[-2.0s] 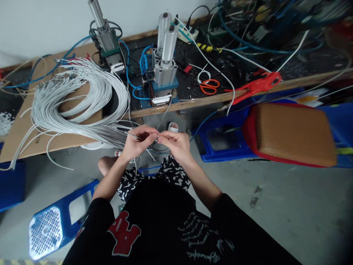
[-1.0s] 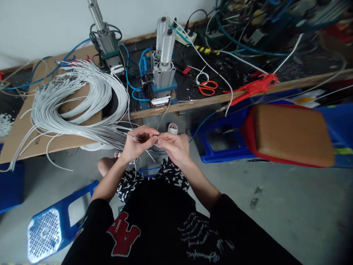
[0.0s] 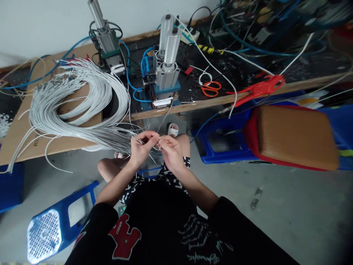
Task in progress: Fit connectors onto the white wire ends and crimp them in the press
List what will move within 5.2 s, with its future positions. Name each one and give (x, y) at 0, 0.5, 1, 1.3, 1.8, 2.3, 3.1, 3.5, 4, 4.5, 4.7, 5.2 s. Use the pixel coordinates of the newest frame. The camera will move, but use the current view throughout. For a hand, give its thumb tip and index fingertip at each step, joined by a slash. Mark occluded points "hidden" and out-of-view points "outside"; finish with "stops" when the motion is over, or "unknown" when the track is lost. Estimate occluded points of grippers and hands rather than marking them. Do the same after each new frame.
short white wire: (154, 147) (153, 148) (154, 149) (154, 148) (154, 149) (152, 151) (153, 149) (154, 149) (150, 145) (151, 138) (151, 137) (152, 135)
left hand: (160, 136)/(158, 137) (158, 136)/(156, 137) (162, 137)/(159, 138) (161, 137)/(159, 138) (159, 138)/(159, 138) (160, 141)/(159, 137) (160, 140)/(159, 142) (159, 134)/(158, 133) (139, 133)/(143, 135) (140, 136)/(146, 139) (143, 137)/(148, 141) (144, 138)/(149, 142)
right hand: (158, 141)/(158, 141) (154, 140)/(154, 141) (158, 141)/(157, 142) (158, 141)/(157, 141) (158, 141)/(157, 142) (156, 143)/(155, 145) (157, 142)/(155, 145) (159, 142)/(155, 144) (160, 127)/(157, 133) (161, 116)/(157, 119) (159, 112)/(156, 115) (159, 107)/(156, 111)

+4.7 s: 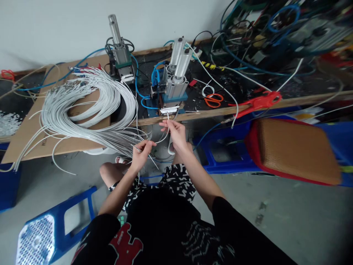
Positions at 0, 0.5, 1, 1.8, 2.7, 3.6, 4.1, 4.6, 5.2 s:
short white wire: (158, 142) (159, 140) (159, 139) (158, 139) (158, 139) (158, 156) (159, 160) (159, 159) (165, 151)
left hand: (151, 142)/(156, 146) (152, 142)/(156, 146) (153, 142)/(156, 147) (153, 142)/(156, 146) (152, 142)/(155, 148) (159, 142)/(161, 141) (162, 144)/(162, 141) (162, 144)/(160, 142) (164, 141)/(161, 143)
right hand: (167, 119)/(163, 121) (167, 114)/(163, 118) (167, 114)/(164, 116) (167, 113)/(164, 116) (166, 111)/(163, 116) (161, 150)/(155, 153) (163, 149)/(158, 155) (162, 150)/(158, 155) (177, 144)/(174, 145)

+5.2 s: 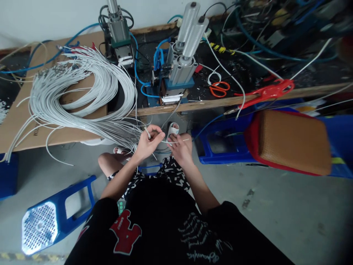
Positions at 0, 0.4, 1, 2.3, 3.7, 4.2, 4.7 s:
short white wire: (165, 142) (171, 140) (165, 150) (169, 141) stops
left hand: (166, 132)/(161, 134) (173, 141)/(170, 139) (172, 153)/(168, 155) (168, 141)/(168, 147) (166, 138)/(167, 145) (165, 139)/(166, 146) (168, 142)/(167, 147)
right hand: (177, 135)/(174, 136) (185, 142)/(187, 136) (170, 149)/(167, 146) (176, 136)/(175, 135) (172, 132)/(170, 135) (173, 132)/(171, 133) (172, 134)/(173, 135)

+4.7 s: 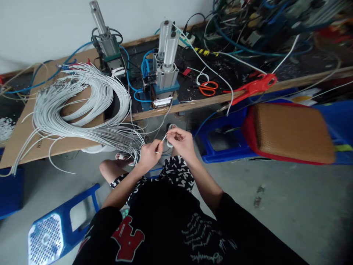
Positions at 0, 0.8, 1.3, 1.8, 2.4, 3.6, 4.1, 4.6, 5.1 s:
left hand: (162, 143)/(162, 148) (161, 141)/(161, 147) (159, 139)/(160, 147) (158, 138)/(160, 146) stops
right hand: (166, 135)/(167, 136) (165, 132)/(165, 135) (163, 131)/(163, 134) (163, 132)/(164, 135) (161, 132)/(164, 138) (162, 130)/(159, 132) (162, 131)/(159, 131) (162, 131)/(162, 139) (158, 133)/(155, 134)

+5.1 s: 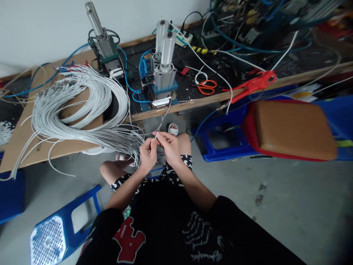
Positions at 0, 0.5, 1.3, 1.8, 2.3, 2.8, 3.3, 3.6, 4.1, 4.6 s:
short white wire: (155, 139) (157, 137) (158, 137) (158, 137) (160, 139) (161, 138) (161, 137) (160, 137) (159, 135) (161, 123)
left hand: (155, 139)/(159, 145) (155, 138)/(159, 145) (156, 139)/(160, 144) (157, 139)/(161, 146) (160, 140)/(162, 146) (160, 140)/(162, 146) (160, 139)/(163, 146) (160, 138)/(163, 145) (161, 137)/(163, 144) (163, 121)/(165, 129)
right hand: (157, 134)/(154, 135) (160, 130)/(159, 132) (161, 130)/(161, 133) (161, 132)/(163, 135) (165, 134)/(165, 136) (166, 132)/(166, 136) (165, 132)/(165, 134) (165, 131)/(162, 133) (162, 129)/(160, 134) (171, 124)/(167, 129)

